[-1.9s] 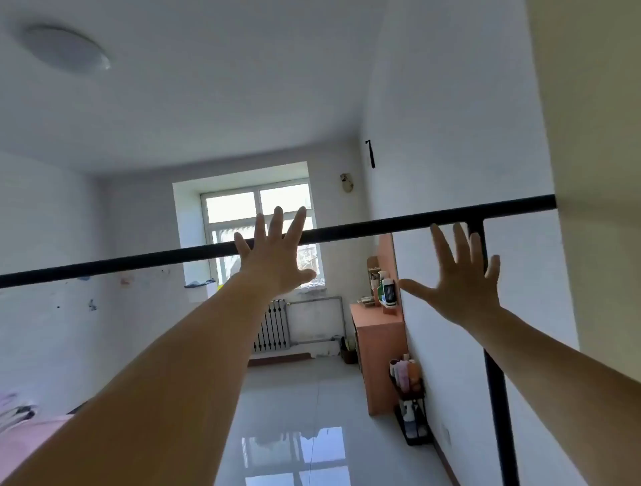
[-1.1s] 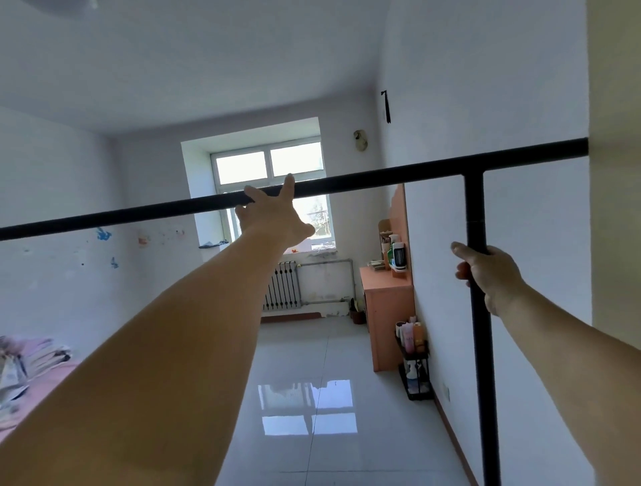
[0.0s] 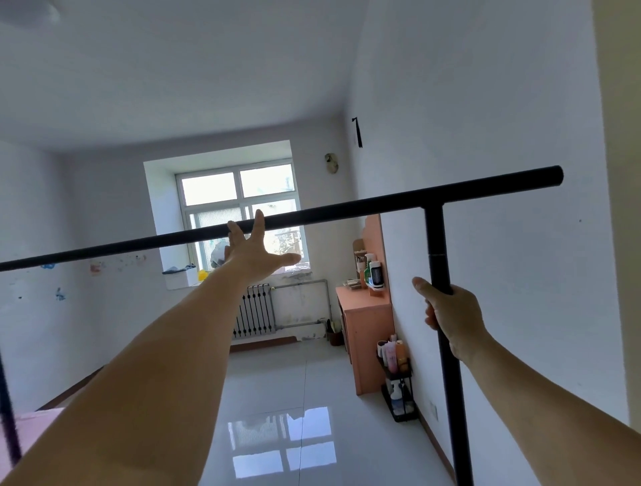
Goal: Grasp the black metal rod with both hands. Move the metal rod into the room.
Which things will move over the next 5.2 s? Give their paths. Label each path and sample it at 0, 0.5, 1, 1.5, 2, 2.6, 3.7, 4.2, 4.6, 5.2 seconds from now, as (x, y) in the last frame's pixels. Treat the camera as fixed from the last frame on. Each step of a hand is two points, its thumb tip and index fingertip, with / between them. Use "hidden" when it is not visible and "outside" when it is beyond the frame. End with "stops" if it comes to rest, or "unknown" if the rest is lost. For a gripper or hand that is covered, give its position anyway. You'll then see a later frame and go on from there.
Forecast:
black metal clothes rack: (320, 214) (339, 211) (345, 211) (350, 210) (331, 214) (312, 220) (315, 221) (303, 224) stops
left hand: (299, 255)/(259, 209) (351, 244)/(320, 196) (376, 230)/(317, 201) (360, 224)/(334, 201) (348, 225)/(322, 211) (325, 229)/(307, 216) (322, 227)/(312, 225) (311, 230)/(302, 227) stops
right hand: (414, 279)/(424, 298) (402, 295)/(413, 312) (384, 296)/(390, 310) (370, 291)/(376, 302) (346, 283)/(349, 293) (325, 274)/(326, 281) (323, 259)/(324, 262) (310, 255)/(311, 258) (309, 252)/(310, 254) (305, 250)/(306, 251)

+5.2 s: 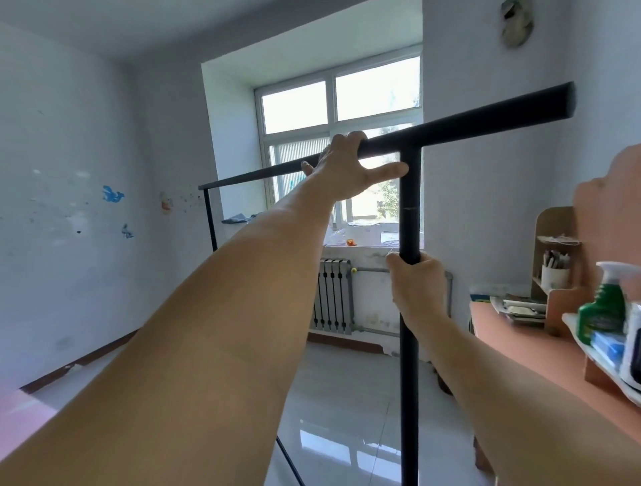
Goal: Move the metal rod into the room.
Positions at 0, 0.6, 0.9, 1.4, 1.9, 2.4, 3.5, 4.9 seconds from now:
black metal clothes rack: (379, 145) (367, 161) (366, 165) (381, 165) (387, 165) (387, 165) (353, 170) (289, 177)
left hand: (414, 163)/(374, 160) (383, 173)/(360, 164) (380, 174)/(359, 167) (392, 172)/(372, 164) (399, 174)/(377, 168) (399, 174)/(374, 166) (365, 179)/(340, 167) (295, 184)/(282, 176)
right hand: (387, 261)/(391, 266) (372, 235)/(376, 237) (371, 228)/(376, 230) (381, 213)/(385, 218) (388, 221)/(391, 237) (391, 225)/(395, 241) (360, 223)/(362, 237) (296, 227)/(298, 231)

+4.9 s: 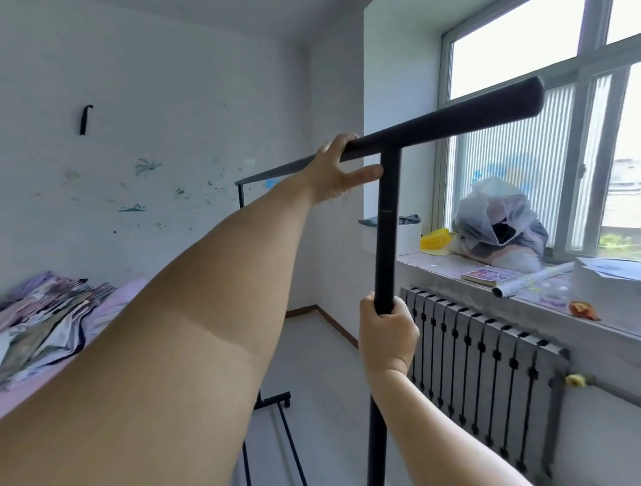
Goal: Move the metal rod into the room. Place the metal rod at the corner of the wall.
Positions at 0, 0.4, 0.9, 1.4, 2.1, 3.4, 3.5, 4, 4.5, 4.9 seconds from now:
black metal clothes rack: (368, 144) (349, 157) (357, 164) (366, 169) (357, 173) (364, 177) (363, 177) (344, 178) (331, 180) (329, 180)
left hand: (381, 167)/(360, 145) (361, 176)/(348, 161) (368, 175)/(354, 164) (376, 177)/(363, 170) (367, 181)/(355, 174) (371, 181)/(360, 176) (369, 181)/(358, 177) (350, 183)/(340, 178) (337, 184)/(326, 180) (334, 183)/(324, 180)
right hand: (371, 296)/(370, 313) (354, 267)/(354, 282) (362, 248)/(363, 259) (369, 235)/(371, 243) (360, 227)/(364, 233) (366, 219)/(369, 221) (364, 218)/(368, 221) (347, 218)/(350, 219) (334, 217)/(337, 218) (331, 216)/(334, 217)

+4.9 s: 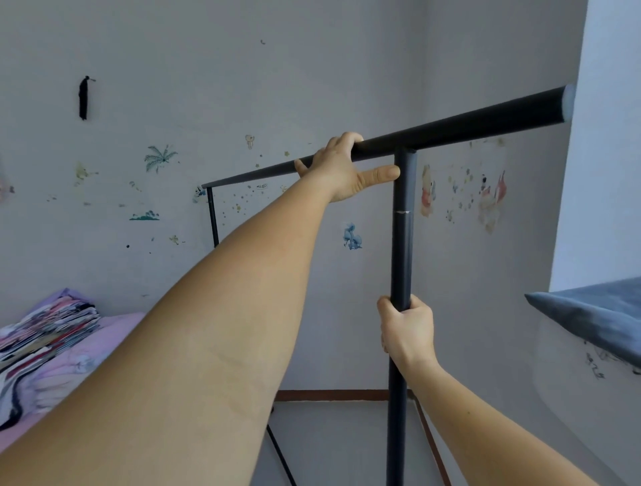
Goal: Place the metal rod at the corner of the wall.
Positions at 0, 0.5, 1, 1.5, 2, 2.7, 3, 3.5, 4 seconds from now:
black metal clothes rack: (377, 147) (406, 139) (419, 138) (357, 150) (312, 158) (306, 161) (311, 164) (326, 168) (347, 169)
left hand: (400, 164)/(366, 151) (438, 162)/(388, 146) (454, 162)/(395, 139) (375, 171)/(344, 148) (326, 173)/(307, 154) (316, 177)/(297, 157) (322, 176)/(303, 160) (337, 181)/(319, 162) (347, 190)/(337, 163)
right hand: (381, 304)/(392, 313) (412, 328)/(431, 337) (428, 313)/(448, 333) (372, 290)/(379, 309) (332, 281)/(332, 298) (318, 269)/(323, 282) (322, 262)/(326, 272) (340, 250)/(346, 258) (360, 239)/(366, 244)

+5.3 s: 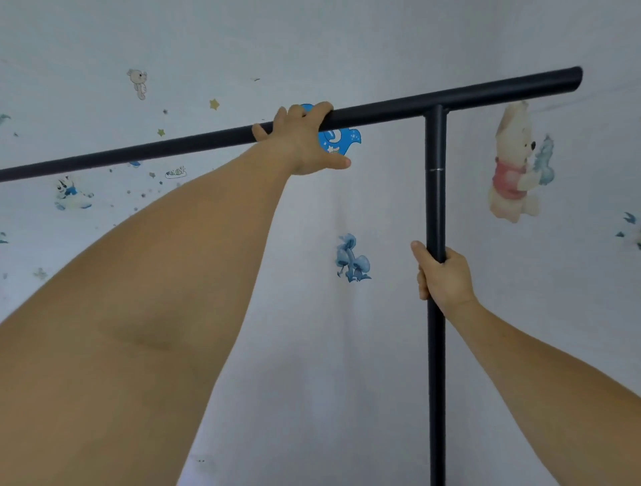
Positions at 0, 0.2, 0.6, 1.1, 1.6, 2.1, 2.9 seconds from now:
black metal clothes rack: (356, 116) (342, 121) (338, 120) (334, 127) (335, 135) (332, 139) (326, 138)
left hand: (348, 159)/(329, 114) (325, 152)/(311, 124) (315, 130)/(305, 124) (301, 155)/(298, 131) (304, 154)/(309, 135) (316, 172)/(308, 131) (314, 185)/(304, 135)
right hand: (413, 241)/(420, 262) (415, 233)/(422, 261) (414, 289)/(444, 298) (412, 275)/(432, 278) (404, 257)/(417, 260) (393, 247)/(407, 250) (396, 244)/(411, 232)

